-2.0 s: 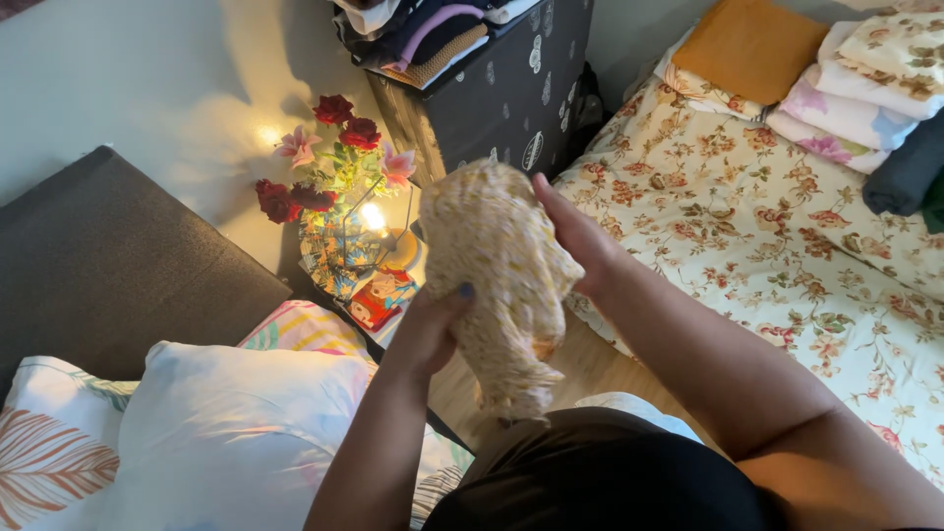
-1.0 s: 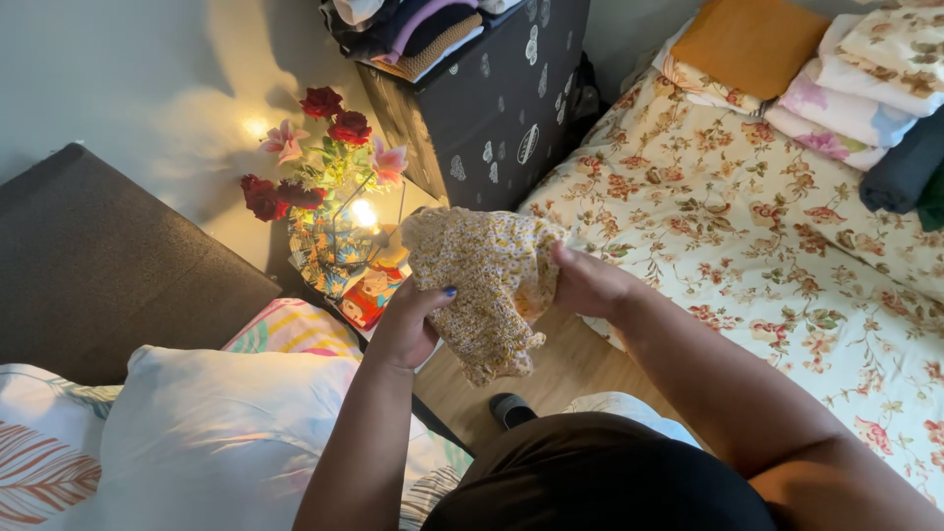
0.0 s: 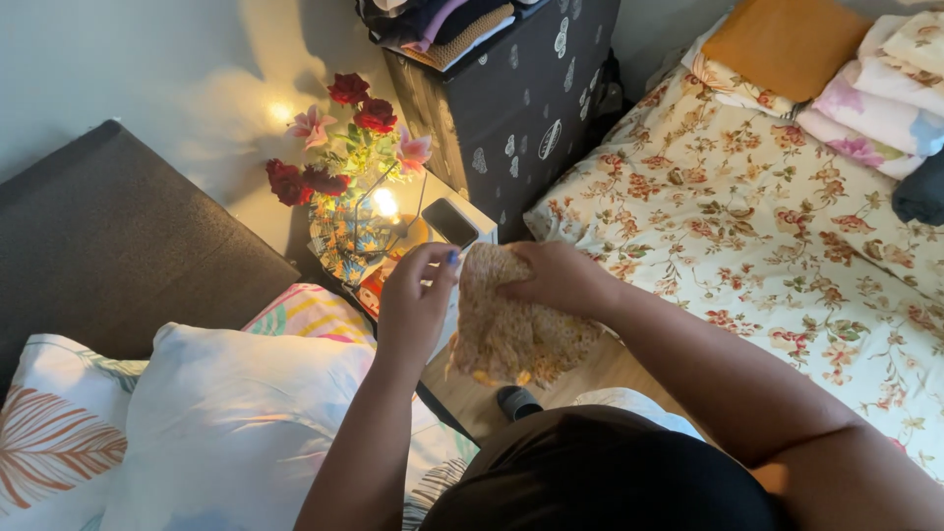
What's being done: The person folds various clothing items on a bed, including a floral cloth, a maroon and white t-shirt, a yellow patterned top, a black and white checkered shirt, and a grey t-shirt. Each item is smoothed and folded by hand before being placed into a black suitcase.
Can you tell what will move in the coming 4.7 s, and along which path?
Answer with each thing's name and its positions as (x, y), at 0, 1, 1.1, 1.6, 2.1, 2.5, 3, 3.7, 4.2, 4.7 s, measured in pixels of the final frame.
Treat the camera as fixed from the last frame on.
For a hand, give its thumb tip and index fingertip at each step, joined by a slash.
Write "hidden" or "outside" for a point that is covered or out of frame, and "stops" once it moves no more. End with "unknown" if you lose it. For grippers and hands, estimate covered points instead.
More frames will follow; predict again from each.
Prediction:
yellow patterned top: (513, 317) (475, 287) (473, 277) (487, 276) (498, 277) (495, 281) (492, 291) (456, 101) outside outside
left hand: (462, 268)/(462, 266) (461, 288)/(493, 259) (456, 285)/(486, 258) (460, 281)/(493, 264) (414, 282)/(447, 259) (465, 289)/(445, 253) (447, 284)/(445, 269) (439, 120)/(418, 87) outside outside
right hand: (500, 297)/(507, 263) (490, 319)/(476, 253) (504, 297)/(501, 231) (531, 255)/(509, 260) (529, 242)/(514, 247) (525, 247)/(511, 251) (527, 246)/(527, 258) (497, 70)/(488, 43) outside outside

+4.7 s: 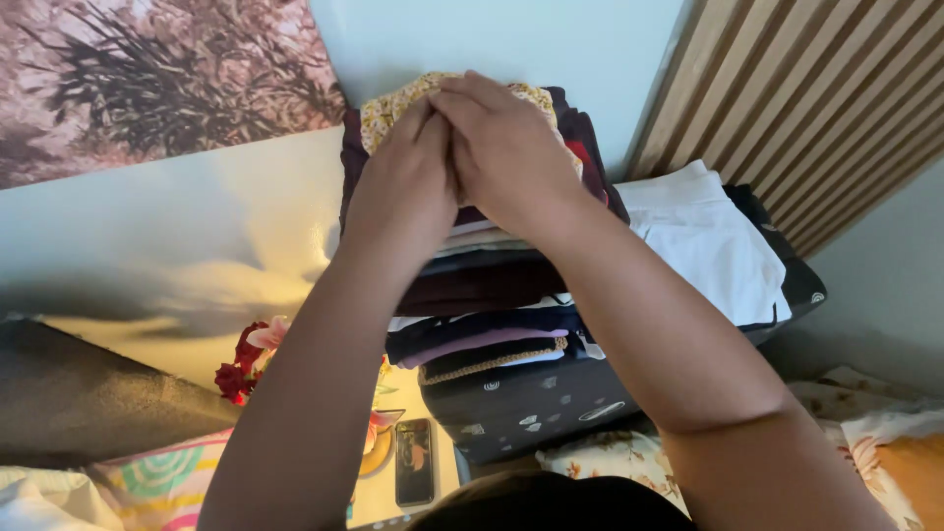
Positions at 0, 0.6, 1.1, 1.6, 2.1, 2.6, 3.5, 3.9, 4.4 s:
left hand: (446, 156)/(446, 115) (445, 139)/(437, 105) (462, 254)/(448, 183) outside/(353, 492) outside outside outside outside outside
right hand: (461, 124)/(442, 88) (458, 127)/(459, 95) (477, 253)/(476, 179) outside/(398, 509) outside outside outside outside outside

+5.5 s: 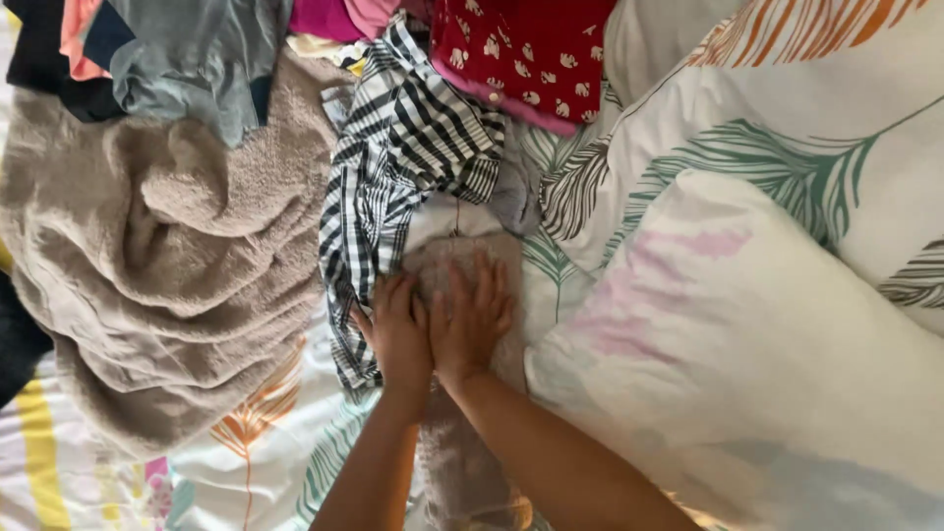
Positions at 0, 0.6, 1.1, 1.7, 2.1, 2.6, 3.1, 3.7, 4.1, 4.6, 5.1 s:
black and white checkered shirt: (401, 177) (399, 192) outside outside hidden outside outside outside outside outside outside
left hand: (428, 310)/(422, 286) (464, 341)/(437, 300) (266, 472)/(243, 427) unknown
right hand: (438, 297)/(453, 257) (461, 216)/(467, 213) outside outside unknown

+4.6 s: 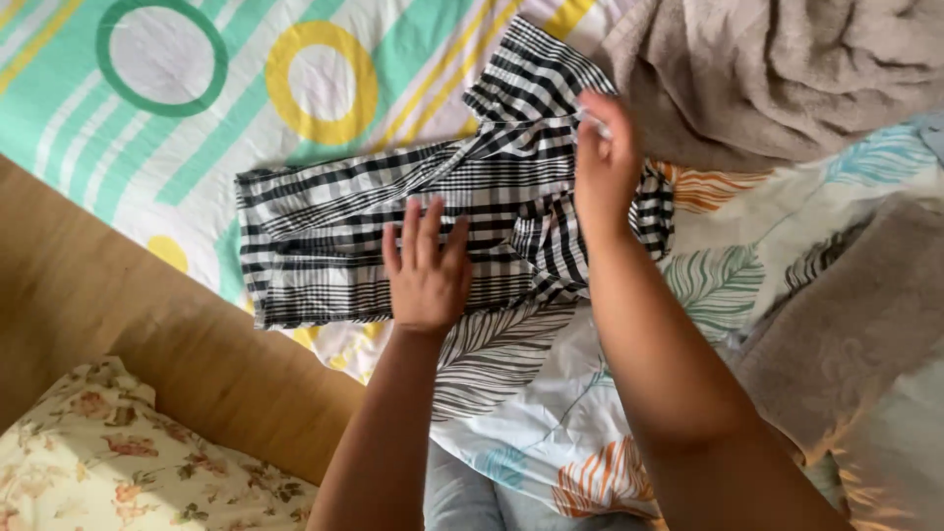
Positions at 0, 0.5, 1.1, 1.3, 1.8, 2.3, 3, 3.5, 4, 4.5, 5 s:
black and white checkered shirt: (460, 214) (458, 259) (450, 260) (450, 260) (450, 260) (471, 275) (518, 266) (509, 247) (615, 323) outside outside
left hand: (461, 251)/(463, 216) (414, 270)/(417, 244) (463, 254)/(447, 211) (429, 282)/(394, 238) (286, 287)/(255, 268) (337, 303)/(319, 271) (531, 279)/(537, 237) (474, 262)/(438, 230) (671, 501)/(714, 457) outside outside
right hand: (578, 124)/(584, 100) (607, 215)/(630, 202) (473, 252)/(473, 204) (480, 267)/(494, 221) (514, 247)/(539, 211) (397, 317)/(399, 260) (568, 272)/(575, 225) (554, 263)/(574, 218) (662, 332)/(648, 300) outside outside

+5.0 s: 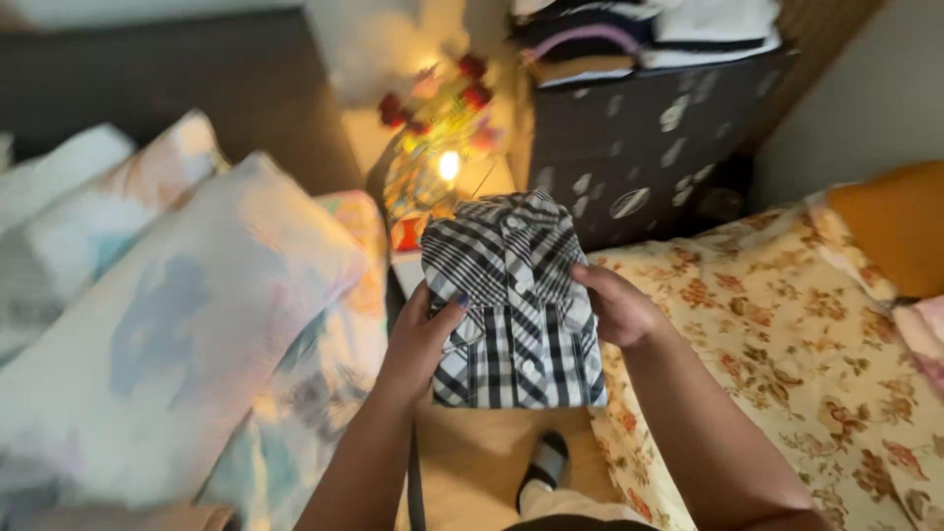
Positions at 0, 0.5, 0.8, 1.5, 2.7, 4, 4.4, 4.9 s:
black and white checkered shirt: (512, 302) (622, 104) (626, 45) outside outside outside outside hidden
left hand: (461, 303)/(456, 271) (532, 138)/(561, 122) (585, 65)/(579, 36) outside outside (606, 142)/(603, 85) (547, 244)/(535, 196) (238, 516)/(164, 497)
right hand: (573, 270)/(544, 274) (689, 96)/(673, 80) (703, 21)/outside outside outside (623, 140)/(625, 87) (565, 245)/(562, 192) (248, 514)/(189, 477)

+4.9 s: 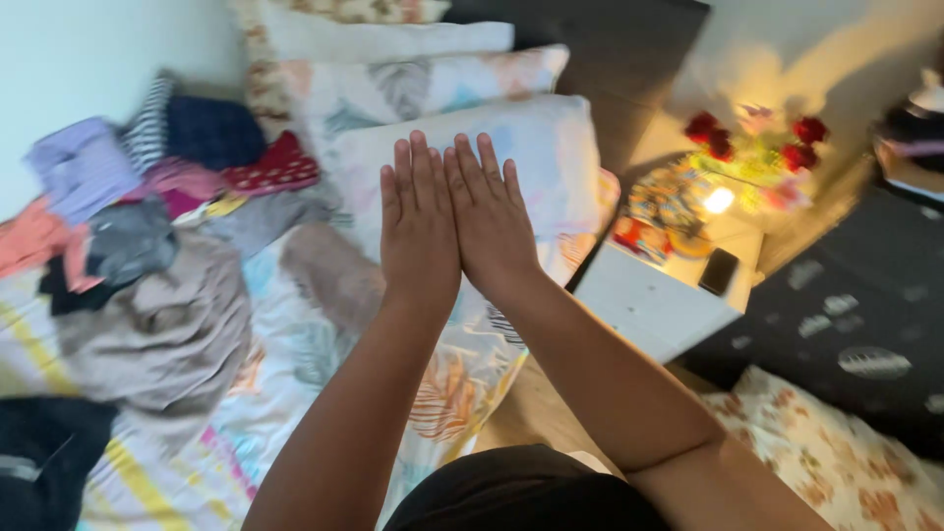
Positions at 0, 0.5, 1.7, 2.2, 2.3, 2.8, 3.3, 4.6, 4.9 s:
folded taupe towel: (336, 277) (336, 277) (336, 277) (336, 277) (336, 277) (336, 277) (256, 237) (187, 260) (180, 250)
grey t-shirt: (130, 243) (130, 243) (130, 243) (130, 243) (130, 243) (130, 243) (130, 243) (84, 234) (145, 291)
left hand: (441, 211)/(431, 148) (237, 251)/(200, 204) (299, 297)/(276, 294) (298, 304)/(279, 300) (297, 303)/(278, 299) (296, 301)/(276, 296) (280, 284)/(275, 288) (133, 261)/(122, 257) (280, 284)/(275, 286)
right hand: (453, 209)/(451, 150) (243, 248)/(215, 203) (291, 273)/(284, 245) (295, 281)/(288, 252) (295, 281)/(287, 252) (291, 276)/(283, 249) (282, 255)/(302, 235) (177, 259)/(168, 231) (198, 270)/(199, 289)

